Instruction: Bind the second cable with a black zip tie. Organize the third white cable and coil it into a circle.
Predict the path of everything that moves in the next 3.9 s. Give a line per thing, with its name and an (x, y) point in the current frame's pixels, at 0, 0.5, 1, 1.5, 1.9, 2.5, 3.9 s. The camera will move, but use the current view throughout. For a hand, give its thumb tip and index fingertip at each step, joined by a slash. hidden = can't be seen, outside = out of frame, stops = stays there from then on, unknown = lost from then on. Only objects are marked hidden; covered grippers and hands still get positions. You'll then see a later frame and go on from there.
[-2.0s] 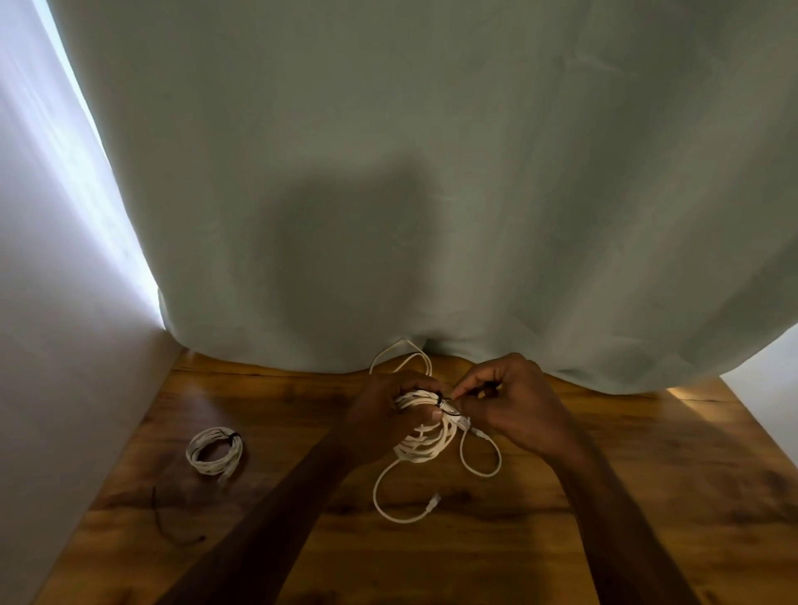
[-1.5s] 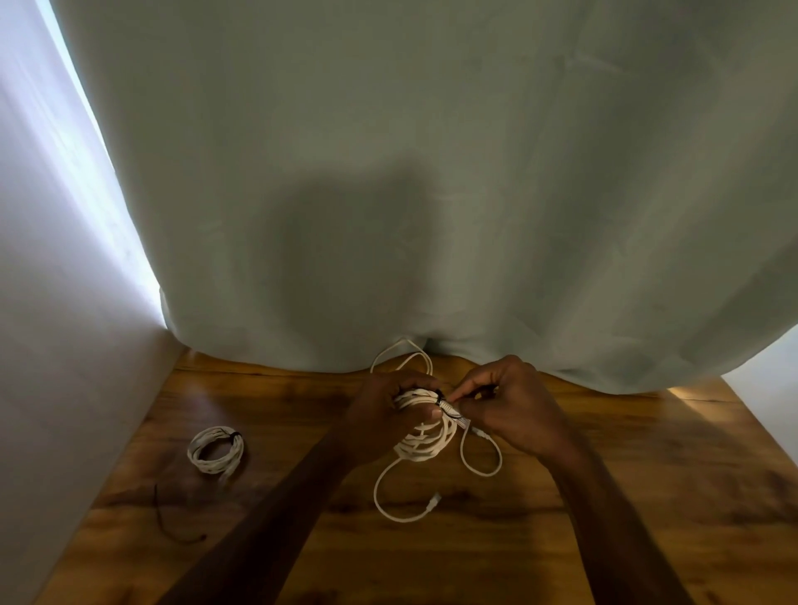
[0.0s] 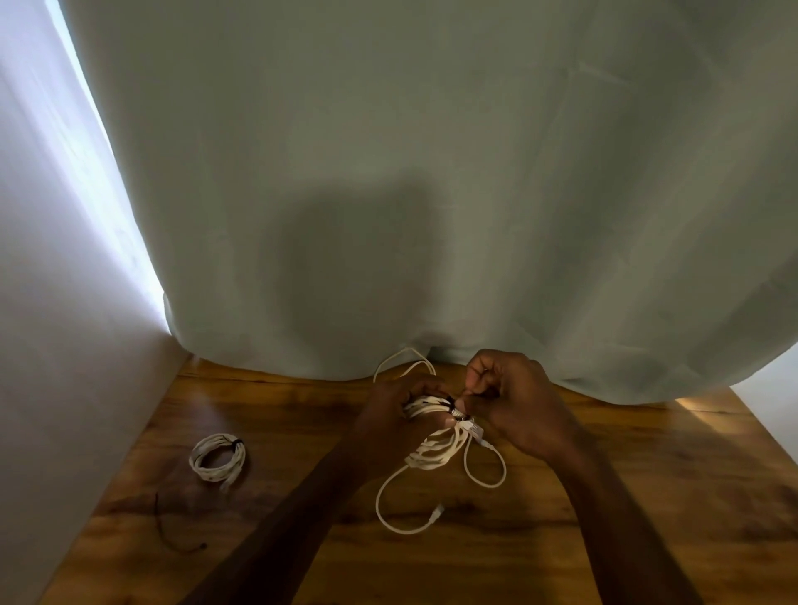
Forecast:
white cable: (435, 433) (429, 428) (431, 437) (440, 450) (401, 447) (309, 451) (257, 451)
black zip tie: (453, 407) (443, 398) (426, 401) (446, 402) (399, 410) (303, 419) (261, 431)
left hand: (449, 417)/(449, 394) (444, 413)/(433, 396) (445, 416)/(437, 378) (448, 418)/(445, 416) (398, 419)/(399, 411) (311, 423)/(310, 422) (251, 434)/(241, 447)
right hand: (460, 406)/(465, 394) (449, 405)/(455, 380) (428, 398)/(426, 394) (437, 369)/(434, 370) (423, 393)/(421, 393) (322, 433)/(325, 422) (302, 442)/(310, 432)

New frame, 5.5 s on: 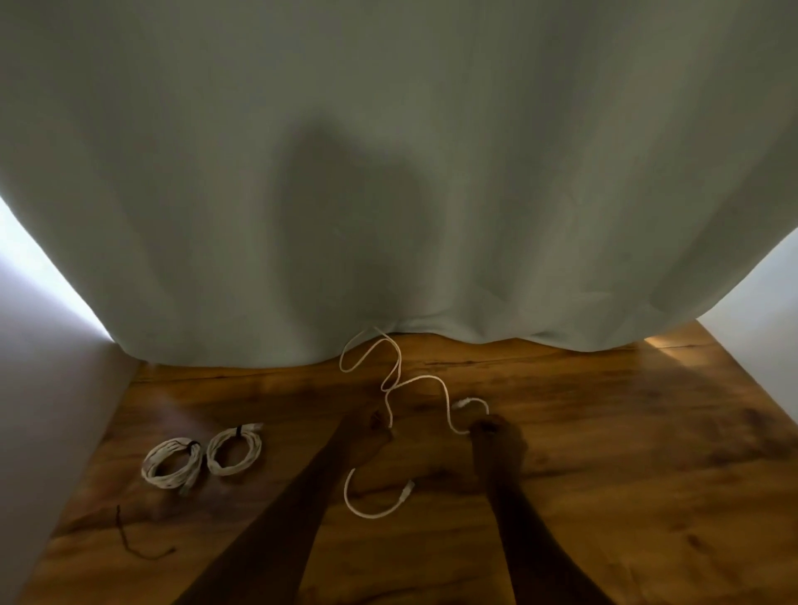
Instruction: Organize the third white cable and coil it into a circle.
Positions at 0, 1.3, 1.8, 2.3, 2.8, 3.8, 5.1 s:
white cable: (401, 399) (395, 379) (414, 355) (406, 326) (376, 308) (385, 318) (367, 330)
left hand: (390, 435)/(385, 433) (389, 209)/(413, 212) (368, 242)/(376, 230) (371, 251)/(348, 287) (357, 235)/(404, 253) (375, 244)/(384, 238) (347, 268)/(390, 290)
right hand: (473, 423)/(469, 418) (372, 290)/(361, 303) (377, 295)/(383, 312) (387, 260)/(378, 291) (395, 272)/(383, 297) (370, 304)/(368, 304) (394, 307)/(378, 329)

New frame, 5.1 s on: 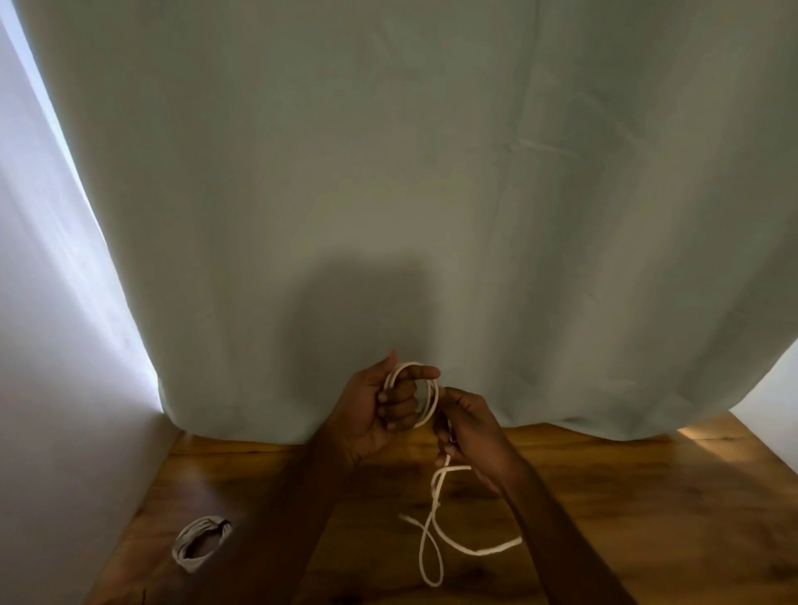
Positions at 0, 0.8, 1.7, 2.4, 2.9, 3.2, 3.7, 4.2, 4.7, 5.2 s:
white cable: (428, 418) (407, 397) (461, 411) (436, 396) (443, 402) (449, 413) (433, 375) (402, 368) (428, 400) (432, 428)
left hand: (400, 357)/(440, 379) (393, 321)/(408, 317) (443, 403)/(427, 434) (407, 371)/(406, 403) (413, 349)/(439, 391) (456, 380)/(469, 419) (432, 330)/(464, 335) (403, 327)/(408, 312) (426, 374)/(438, 421) (433, 389)/(455, 436)
right hand: (439, 393)/(423, 414) (437, 487)/(425, 478) (473, 408)/(485, 409) (515, 422)/(509, 423) (488, 378)/(468, 404) (488, 343)/(479, 365) (458, 394)/(448, 422) (429, 427)/(437, 458) (439, 383)/(436, 394) (450, 391)/(436, 403)

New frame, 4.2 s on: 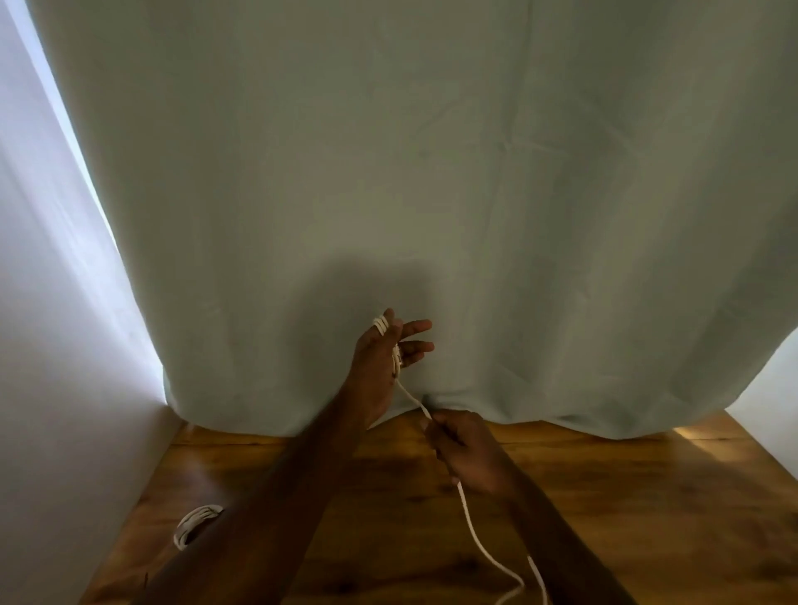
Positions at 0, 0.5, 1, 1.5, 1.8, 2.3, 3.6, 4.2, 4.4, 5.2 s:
white cable: (397, 362) (421, 393) (424, 420) (423, 398) (411, 398) (395, 398) (412, 463) (400, 456) (402, 460) (400, 390)
left hand: (398, 322)/(404, 308) (420, 368)/(431, 413) (426, 382)/(446, 428) (420, 366)/(448, 365) (406, 361)/(428, 351) (397, 356)/(403, 345) (419, 439)/(405, 467) (395, 407)/(395, 444) (399, 403)/(391, 443) (375, 368)/(407, 366)
right hand: (422, 420)/(429, 449) (432, 377)/(429, 387) (443, 385)/(429, 396) (438, 419)/(422, 418) (423, 436)/(414, 436) (417, 473)/(411, 479) (417, 438)/(401, 441) (408, 410)/(402, 428) (409, 395)/(401, 437) (417, 440)/(415, 457)

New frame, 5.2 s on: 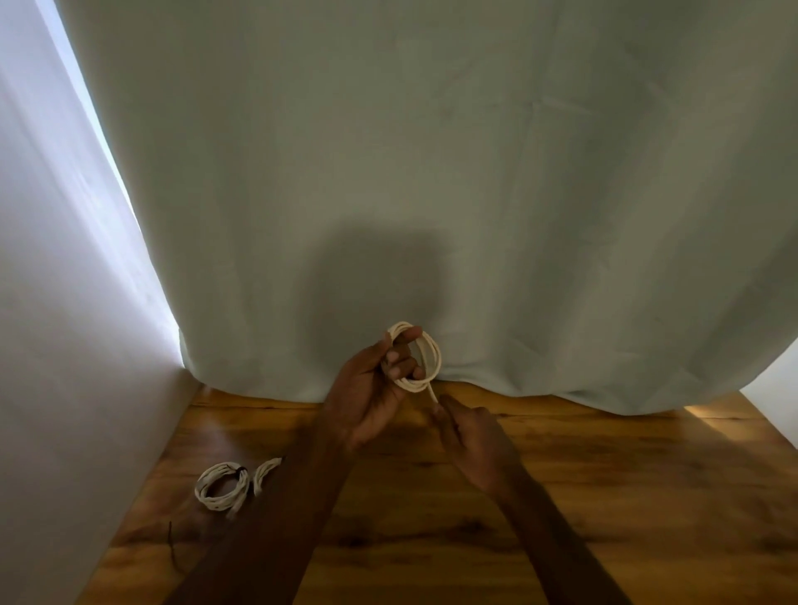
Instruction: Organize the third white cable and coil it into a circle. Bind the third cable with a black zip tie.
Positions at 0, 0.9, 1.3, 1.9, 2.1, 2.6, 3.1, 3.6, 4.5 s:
white cable: (414, 358) (433, 428) (418, 431) (380, 453) (360, 469) (322, 484) (249, 512) outside (182, 568)
black zip tie: (172, 553) (172, 553) (172, 553) (172, 553) (172, 553) (172, 553) (172, 553) (172, 553) (202, 506)
left hand: (390, 335)/(422, 334) (419, 406)/(434, 425) (397, 390)/(409, 425) (376, 430)/(379, 445) (349, 422)/(362, 452) (312, 439)/(321, 475) (241, 471)/(255, 474) (93, 595)/(102, 600) (166, 539)/(177, 549)
right hand: (429, 407)/(427, 424) (440, 405)/(435, 396) (424, 382)/(411, 396) (399, 392)/(397, 442) (370, 408)/(371, 439) (340, 417)/(329, 461) (256, 449)/(241, 486) (190, 552)/(200, 544) (210, 516)/(206, 516)

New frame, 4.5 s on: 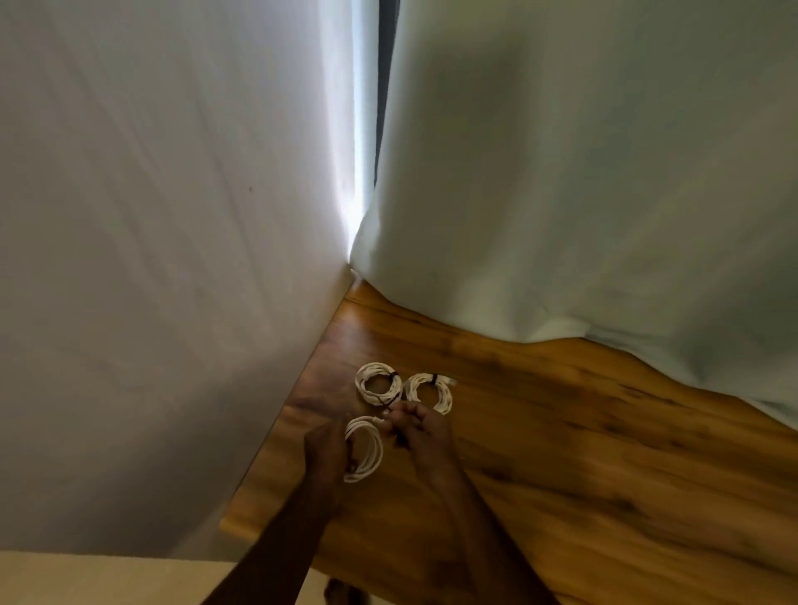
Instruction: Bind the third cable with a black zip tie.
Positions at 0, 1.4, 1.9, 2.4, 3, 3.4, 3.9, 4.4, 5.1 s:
white cable: (360, 449) hidden hidden (545, 445) (564, 477) (572, 474) (578, 474) stops
black zip tie: (390, 405) (519, 430) (543, 429) (562, 390) (584, 432) (592, 431) (583, 436) (581, 442) (580, 446)
right hand: (392, 415)/(389, 414) (536, 455)/(533, 460) (556, 434)/(552, 429) (572, 424)/(561, 416) (577, 430)/(571, 424) (584, 425)/(578, 422) (592, 425)/(613, 403) (593, 430)/(600, 415) (589, 432)/(595, 419)

